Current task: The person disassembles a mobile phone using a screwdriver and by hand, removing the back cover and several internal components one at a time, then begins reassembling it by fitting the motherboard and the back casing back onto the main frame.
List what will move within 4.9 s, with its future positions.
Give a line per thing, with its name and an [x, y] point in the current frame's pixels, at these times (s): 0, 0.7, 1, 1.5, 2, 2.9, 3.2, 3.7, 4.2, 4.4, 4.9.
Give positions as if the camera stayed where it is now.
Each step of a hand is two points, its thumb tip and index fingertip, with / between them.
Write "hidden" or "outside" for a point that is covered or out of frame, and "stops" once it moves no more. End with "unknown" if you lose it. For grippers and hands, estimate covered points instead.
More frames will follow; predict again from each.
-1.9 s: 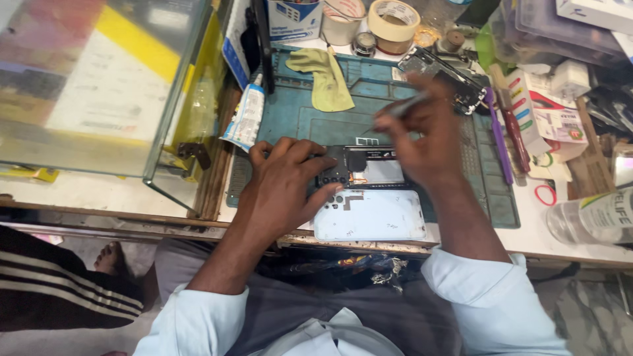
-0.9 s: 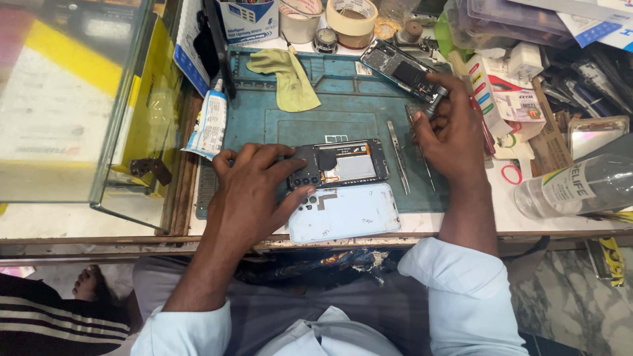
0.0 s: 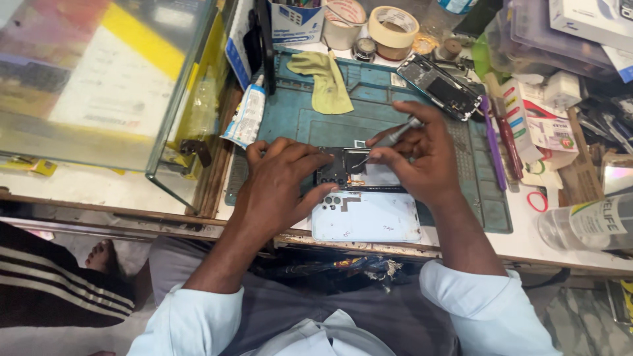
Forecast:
small silver screwdriver: [389, 140] [364, 156] [365, 155] [370, 109] [336, 119] [350, 111] [349, 115] stops
left hand: [332, 192]/[329, 161] [326, 189]/[326, 178] [327, 188]/[328, 178] [315, 179]/[313, 170] [314, 188]/[312, 179] [319, 183]/[314, 174] [319, 184]/[315, 176] [317, 190]/[315, 177] [316, 190]/[314, 179] [315, 191]/[317, 172] [314, 190]/[318, 167]
right hand: [378, 150]/[398, 105] [357, 168]/[373, 133] [358, 167]/[374, 134] [357, 128]/[370, 83] [325, 137]/[328, 92] [339, 126]/[350, 70] [343, 125]/[355, 77] [344, 128]/[353, 88] stops

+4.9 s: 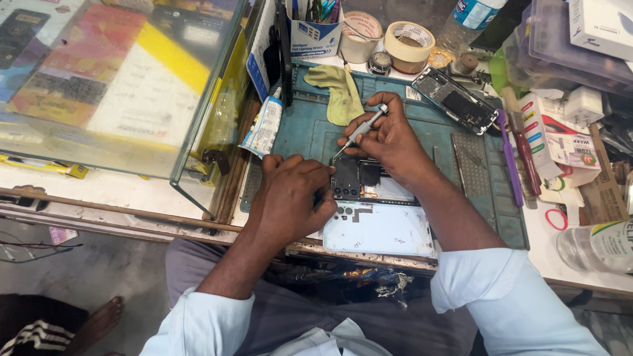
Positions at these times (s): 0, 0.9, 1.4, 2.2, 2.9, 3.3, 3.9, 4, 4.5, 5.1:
small silver screwdriver: [361, 130] [344, 141] [341, 140] [340, 140] [342, 135] [342, 134] [368, 120] [366, 122] [370, 125] [364, 128]
left hand: [327, 199]/[330, 177] [327, 204]/[328, 187] [327, 203]/[325, 193] [328, 202]/[327, 186] [328, 202]/[329, 182] [328, 199]/[329, 181] [333, 188]/[329, 182] [337, 180]/[334, 176] [340, 164]/[335, 164] [326, 157]/[329, 160]
right hand: [358, 140]/[368, 103] [336, 155]/[329, 108] [334, 152]/[326, 110] [333, 154]/[326, 112] [334, 155]/[333, 108] [334, 154]/[330, 109] [358, 134]/[368, 85] [357, 137]/[368, 88] [364, 133]/[377, 88] [359, 135]/[371, 90]

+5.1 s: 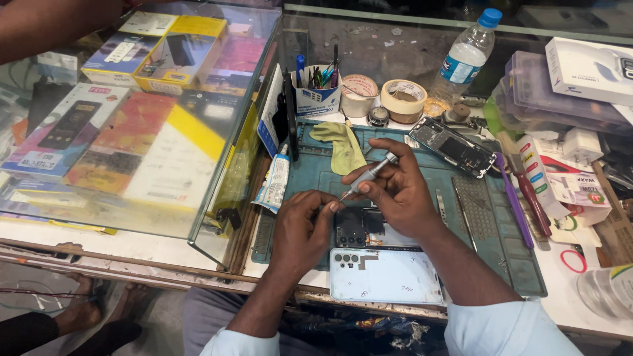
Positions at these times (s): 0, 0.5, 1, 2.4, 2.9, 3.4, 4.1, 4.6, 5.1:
small silver screwdriver: [367, 177] [367, 178] [364, 181] [345, 229] [346, 226] [347, 230] [345, 232] [348, 229] [359, 208]
left hand: [333, 205]/[336, 207] [333, 202]/[334, 207] [335, 207]/[332, 210] [336, 224]/[338, 213] [334, 217]/[332, 210] [333, 227]/[336, 216] [331, 229]/[335, 214] [334, 228]/[335, 218] [334, 221]/[335, 212]
right hand: [363, 184]/[371, 144] [363, 185]/[370, 144] [359, 193]/[365, 150] [348, 243]/[332, 210] [350, 241]/[335, 210] [347, 247]/[330, 213] [343, 251]/[325, 218] [343, 246]/[329, 217] [356, 221]/[350, 176]

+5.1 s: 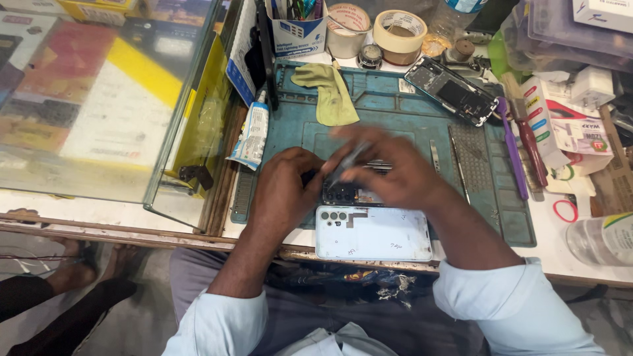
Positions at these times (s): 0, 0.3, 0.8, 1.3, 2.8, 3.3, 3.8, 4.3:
small silver screwdriver: [345, 163] [404, 109] [401, 126] [401, 126] [417, 118] hidden hidden hidden
light blue phone back cover: [373, 233] [373, 233] [377, 232] [374, 185] [369, 175] [383, 131] [362, 140] [361, 147]
black phone body with motherboard and cameras: [367, 188] [367, 188] [367, 188] hidden [370, 180] [380, 138] [358, 150] [358, 161]
left hand: [320, 177]/[321, 168] [322, 170]/[327, 162] [326, 259]/[335, 235] [341, 186]/[331, 148] [338, 209]/[338, 128] [341, 150]/[326, 109] [297, 144]/[343, 110] [326, 134]/[332, 110]
right hand: [343, 177]/[336, 126] [397, 128]/[402, 78] [396, 141]/[395, 101] [395, 140]/[397, 102] [380, 205]/[366, 155] [385, 164]/[387, 114] [367, 169]/[367, 124] [370, 175]/[361, 132]

